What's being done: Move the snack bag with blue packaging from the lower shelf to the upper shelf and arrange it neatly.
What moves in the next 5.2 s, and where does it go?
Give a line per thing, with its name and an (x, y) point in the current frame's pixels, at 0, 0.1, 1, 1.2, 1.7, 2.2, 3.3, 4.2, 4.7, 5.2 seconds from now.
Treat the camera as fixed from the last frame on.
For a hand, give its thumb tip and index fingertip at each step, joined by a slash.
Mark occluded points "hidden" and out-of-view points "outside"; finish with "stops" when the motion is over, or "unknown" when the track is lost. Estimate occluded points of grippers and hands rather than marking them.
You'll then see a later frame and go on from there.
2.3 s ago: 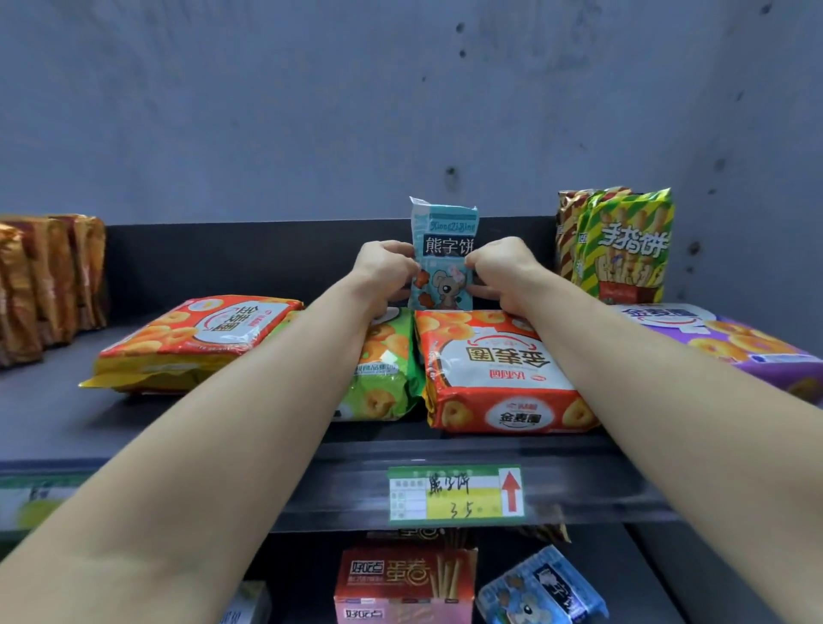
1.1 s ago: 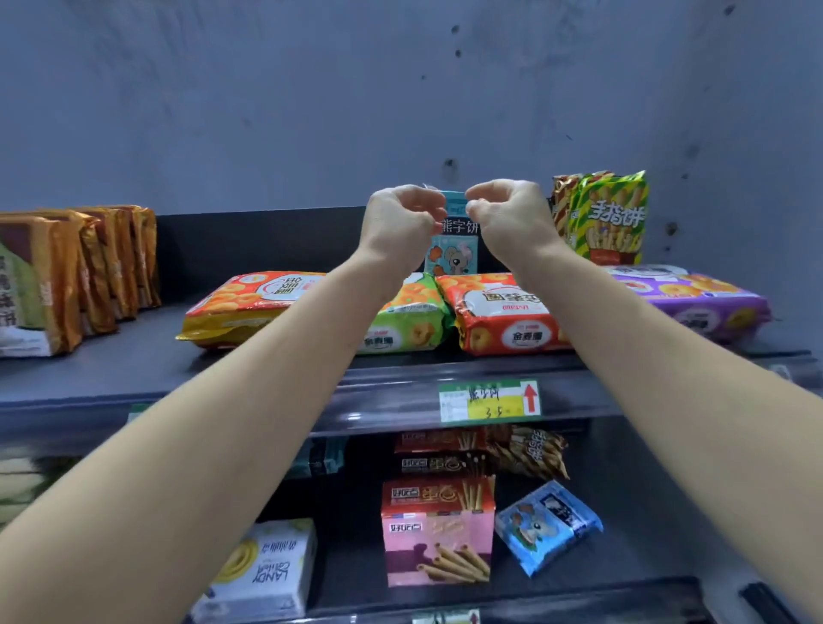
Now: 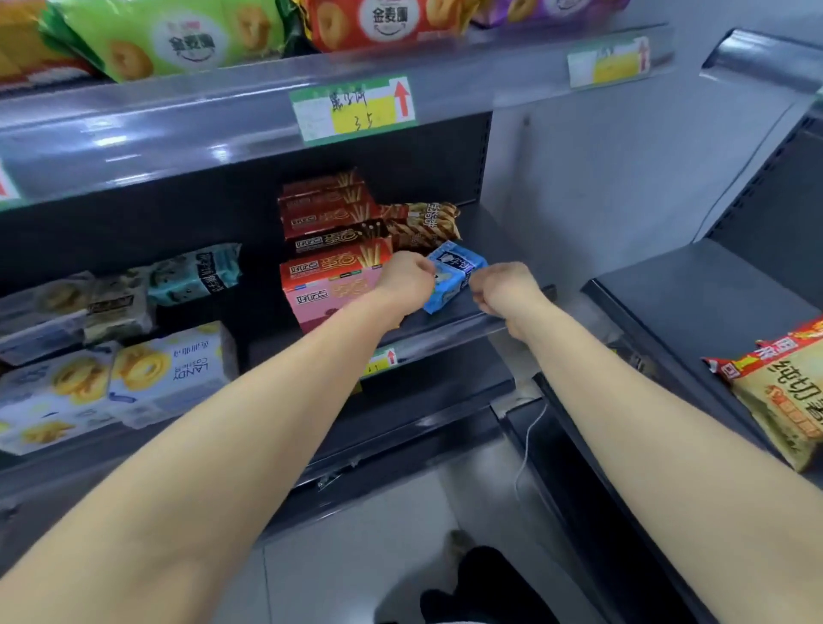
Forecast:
blue bear biscuit bag: (450, 273) (450, 273) (465, 274) (483, 274) (462, 239) outside outside outside stops
right hand: (475, 285)/(471, 282) (471, 287)/(473, 281) (471, 278)/(466, 274) (487, 280)/(485, 278) (473, 242)/(467, 240) outside outside outside outside outside

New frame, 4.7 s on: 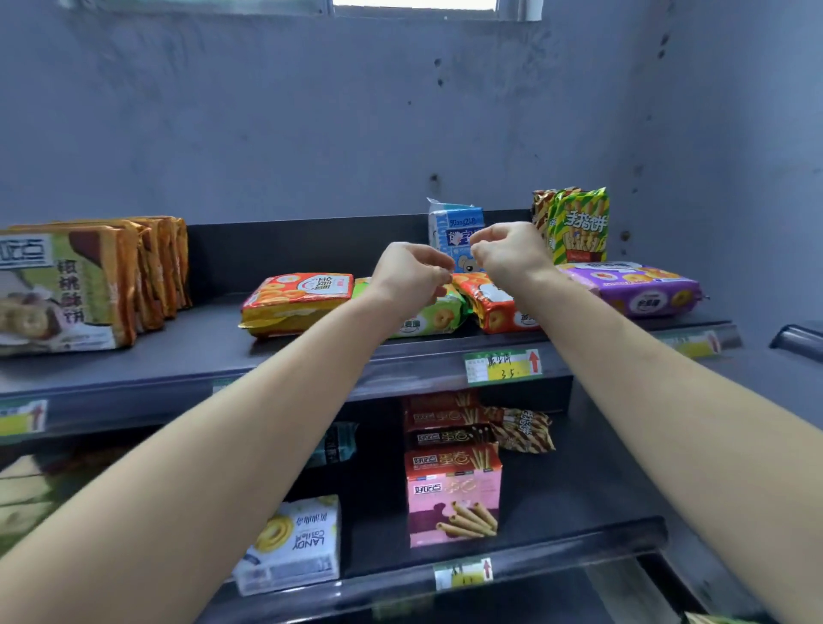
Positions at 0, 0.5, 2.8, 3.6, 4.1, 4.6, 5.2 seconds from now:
teal bear biscuit bag: (334, 443) (334, 443) (334, 443) (320, 444) (311, 450) (299, 486) (365, 417)
left hand: (443, 274)/(452, 269) (387, 318)/(396, 311) (283, 487)/(287, 479) (304, 466)/(302, 456) (296, 464)/(300, 460) (278, 508)/(279, 488) (340, 431)/(347, 435)
right hand: (480, 243)/(467, 241) (427, 291)/(414, 286) (317, 471)/(312, 479) (337, 450)/(336, 447) (327, 444)/(329, 440) (317, 465)/(335, 450) (378, 386)/(368, 373)

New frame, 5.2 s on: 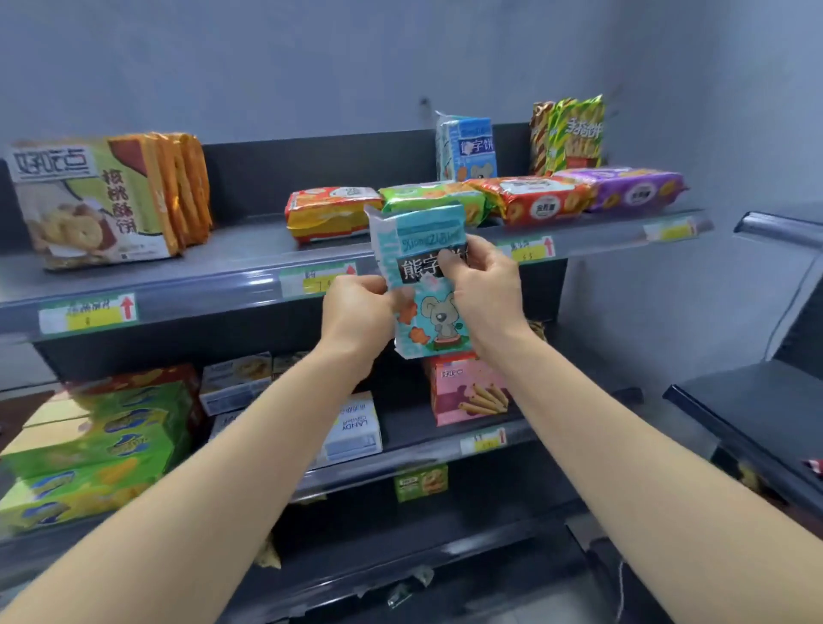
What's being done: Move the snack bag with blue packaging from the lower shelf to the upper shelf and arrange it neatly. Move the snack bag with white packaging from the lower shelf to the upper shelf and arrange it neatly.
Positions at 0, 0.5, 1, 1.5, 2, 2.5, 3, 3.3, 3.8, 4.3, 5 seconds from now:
teal bear biscuit bag: (427, 280) (516, 96) (508, 120) (489, 133) (455, 136) (485, 135) (445, 137) (493, 141) (482, 163) stops
red-orange ring biscuit bag: (534, 199) (534, 199) (534, 199) (534, 199) (481, 209) (478, 211) (437, 217) stops
left hand: (411, 288)/(420, 288) (498, 113)/(511, 113) (494, 125)/(492, 120) (484, 141)/(480, 138) (447, 146)/(448, 142) (479, 165)/(477, 139) (447, 164)/(442, 154) (481, 163)/(481, 153) (473, 183)/(463, 185) (477, 148)/(472, 150) (377, 318)/(384, 316)
right hand: (442, 248)/(433, 238) (522, 99)/(523, 60) (517, 129)/(509, 108) (493, 152)/(490, 130) (459, 160)/(463, 135) (491, 161)/(494, 136) (463, 162)/(461, 137) (506, 163)/(507, 148) (495, 187)/(498, 182) (508, 148)/(510, 140) (400, 306)/(393, 303)

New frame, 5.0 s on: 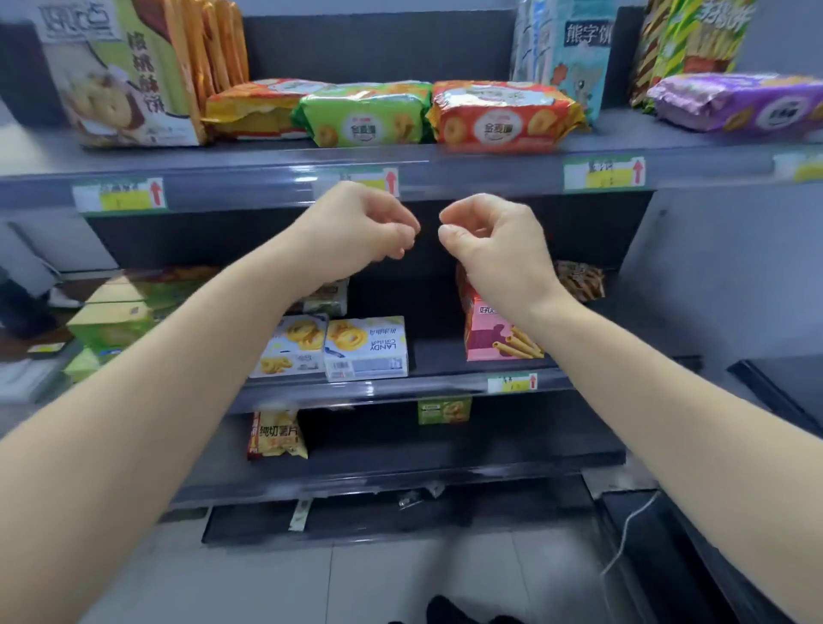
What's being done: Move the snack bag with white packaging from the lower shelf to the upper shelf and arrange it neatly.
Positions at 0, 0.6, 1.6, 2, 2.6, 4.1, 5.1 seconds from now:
white bear biscuit bag: (327, 299) (327, 299) (320, 283) (331, 282) (354, 294) (689, 8) (598, 54)
left hand: (414, 232)/(422, 231) (279, 330)/(288, 335) (305, 301)/(313, 307) (322, 281)/(320, 295) (329, 297)/(320, 276) (641, 44)/outside (570, 57)/(568, 42)
right hand: (442, 221)/(434, 216) (338, 311)/(339, 306) (331, 300)/(335, 308) (340, 275)/(353, 281) (363, 294)/(371, 271) (676, 12)/outside (596, 50)/(599, 45)

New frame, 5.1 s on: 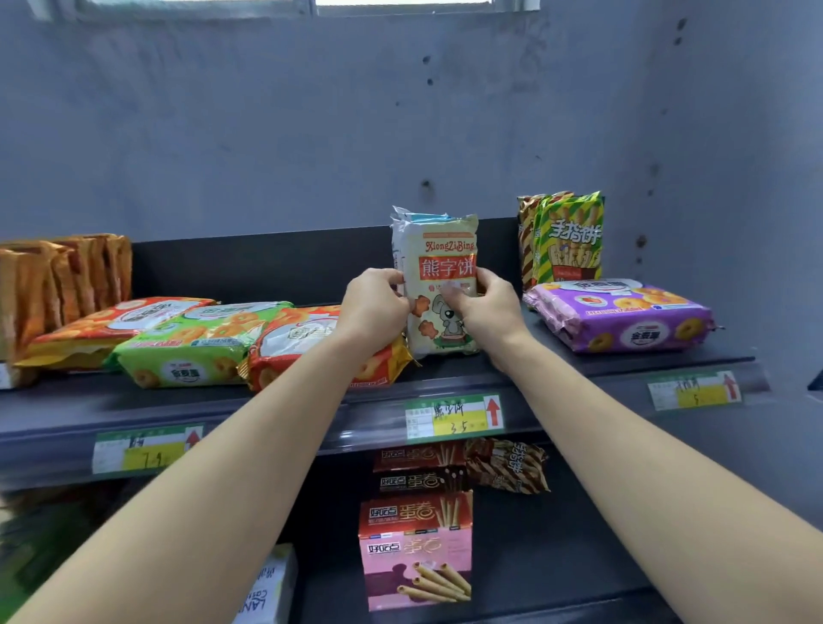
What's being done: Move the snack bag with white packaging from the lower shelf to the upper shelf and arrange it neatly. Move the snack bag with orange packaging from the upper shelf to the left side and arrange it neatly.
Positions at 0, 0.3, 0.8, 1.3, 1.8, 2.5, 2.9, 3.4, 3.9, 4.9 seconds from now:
red-orange ring biscuit bag: (309, 347) (309, 347) (309, 347) (309, 347) (309, 347) (329, 341) (324, 297) (236, 282) (6, 384) outside
left hand: (411, 290)/(414, 273) (403, 294)/(403, 282) (405, 286)/(401, 278) (381, 262)/(385, 253) (322, 372)/(329, 358) (283, 337)/(269, 331) (246, 283)/(250, 274) (157, 284)/(111, 230) outside outside
right hand: (438, 281)/(444, 275) (445, 292)/(435, 280) (451, 267)/(458, 256) (446, 262)/(453, 237) (364, 329)/(364, 303) (345, 328)/(378, 316) (303, 230)/(357, 260) (205, 203)/(242, 147) outside outside

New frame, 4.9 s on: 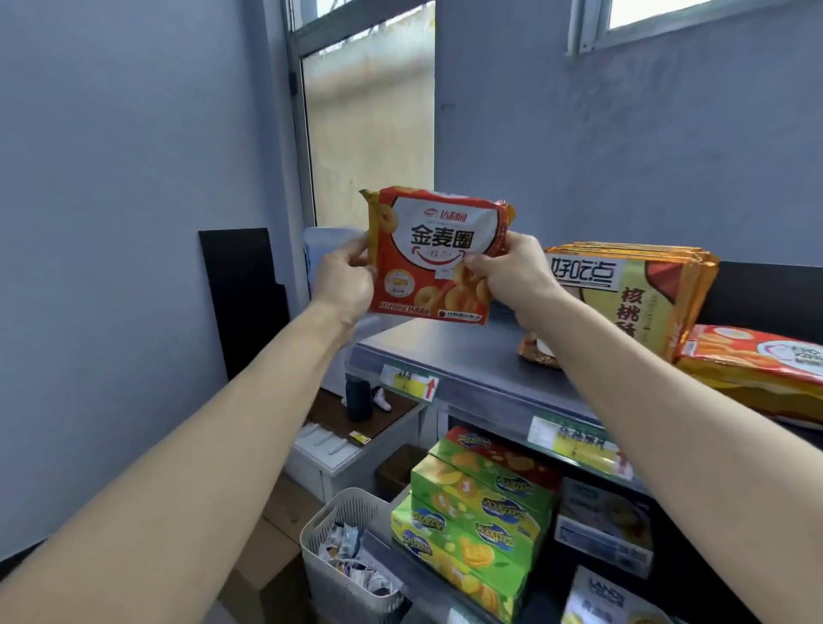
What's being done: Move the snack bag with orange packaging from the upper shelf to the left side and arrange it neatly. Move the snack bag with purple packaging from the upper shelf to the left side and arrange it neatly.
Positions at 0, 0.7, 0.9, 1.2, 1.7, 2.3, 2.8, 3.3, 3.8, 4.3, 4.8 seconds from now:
red-orange ring biscuit bag: (436, 257) (503, 273) (512, 298) (528, 297) (531, 296) (507, 284) (507, 284) hidden hidden hidden hidden
left hand: (369, 261)/(382, 228) (424, 265)/(438, 251) (437, 277)/(448, 271) (448, 274)/(454, 268) (442, 269)/(447, 263) (478, 252)/(487, 243) outside unknown
right hand: (465, 251)/(462, 244) (489, 255)/(494, 249) (491, 280)/(491, 269) (498, 284)/(500, 265) (493, 278)/(502, 264) (494, 256)/(504, 239) outside unknown

